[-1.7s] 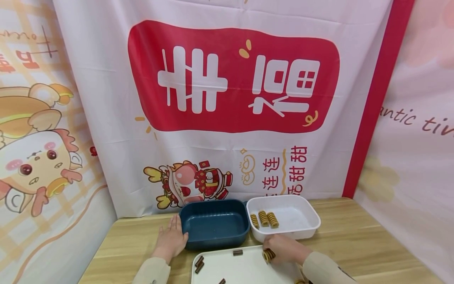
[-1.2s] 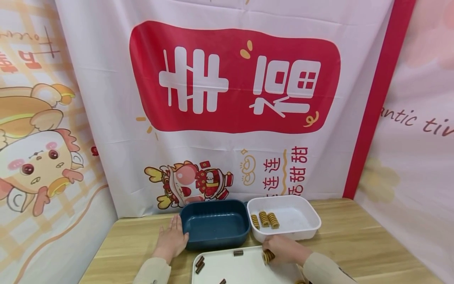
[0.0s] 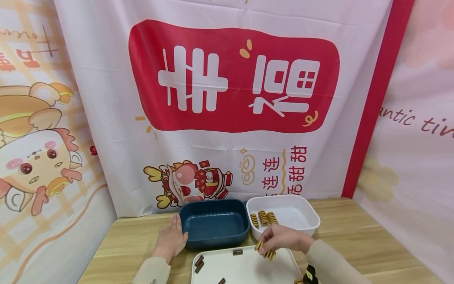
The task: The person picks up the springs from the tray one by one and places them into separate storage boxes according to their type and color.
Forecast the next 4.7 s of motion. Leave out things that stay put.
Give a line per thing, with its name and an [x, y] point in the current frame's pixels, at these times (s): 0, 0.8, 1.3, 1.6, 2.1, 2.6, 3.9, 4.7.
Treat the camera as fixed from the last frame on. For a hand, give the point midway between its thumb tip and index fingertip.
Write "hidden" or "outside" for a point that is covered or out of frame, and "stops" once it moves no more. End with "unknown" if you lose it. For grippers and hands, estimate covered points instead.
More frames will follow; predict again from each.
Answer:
yellow coil spring: [265, 250] [263, 234] [263, 229] [263, 226] [264, 212] [266, 206] [277, 194] [282, 212]
right hand: [256, 250] [255, 228] [255, 223] [255, 221] [257, 208] [260, 199] [273, 187] [275, 209]

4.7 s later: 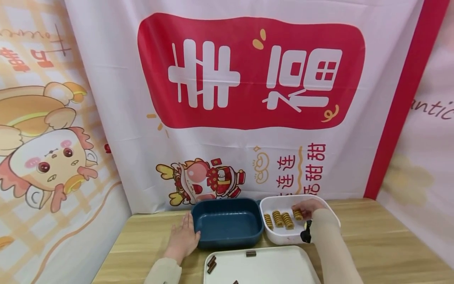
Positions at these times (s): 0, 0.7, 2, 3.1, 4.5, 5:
yellow coil spring: [298, 214] [297, 221] [308, 228] stops
right hand: [290, 210] [291, 216] [299, 215] [313, 283] unknown

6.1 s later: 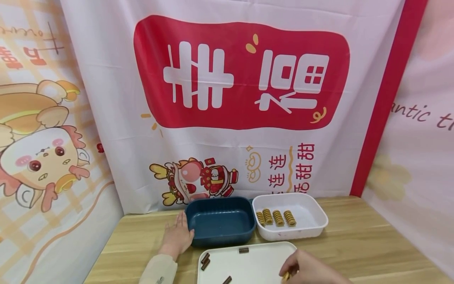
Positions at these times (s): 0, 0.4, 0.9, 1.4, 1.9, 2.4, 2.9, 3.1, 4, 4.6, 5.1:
yellow coil spring: [288, 276] [285, 276] [285, 270] [285, 259] [284, 239] [278, 222] [281, 209] [282, 201] [285, 196] [287, 208] hidden
right hand: [279, 279] [275, 273] [274, 262] [275, 248] [274, 229] [270, 214] [274, 200] [277, 192] [279, 189] [279, 202] [278, 207]

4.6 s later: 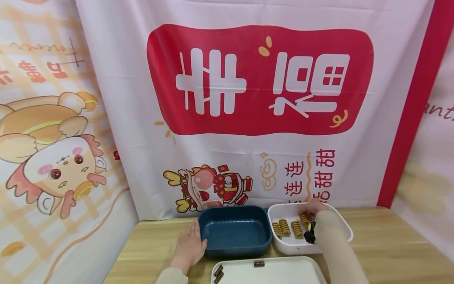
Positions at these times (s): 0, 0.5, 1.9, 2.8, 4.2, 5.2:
right hand: [296, 212] [296, 217] [330, 219] stops

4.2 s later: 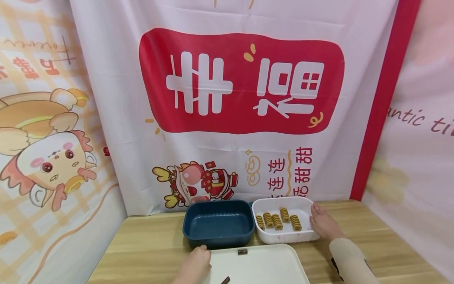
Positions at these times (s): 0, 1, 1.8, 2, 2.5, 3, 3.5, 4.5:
small brown spring: hidden hidden hidden hidden [213, 260] [218, 258] [219, 249] [214, 223]
left hand: [205, 261] [207, 260] [209, 260] [208, 260] [210, 264] [218, 254] [218, 244] [211, 218]

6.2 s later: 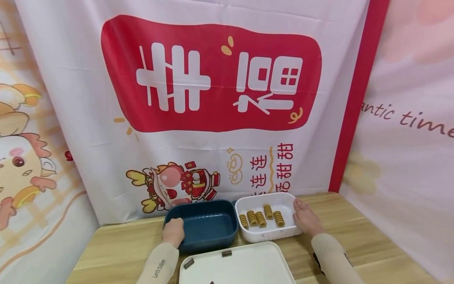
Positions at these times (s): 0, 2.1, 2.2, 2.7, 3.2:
left hand: [177, 227] [190, 264] [191, 263] [191, 257] [196, 257]

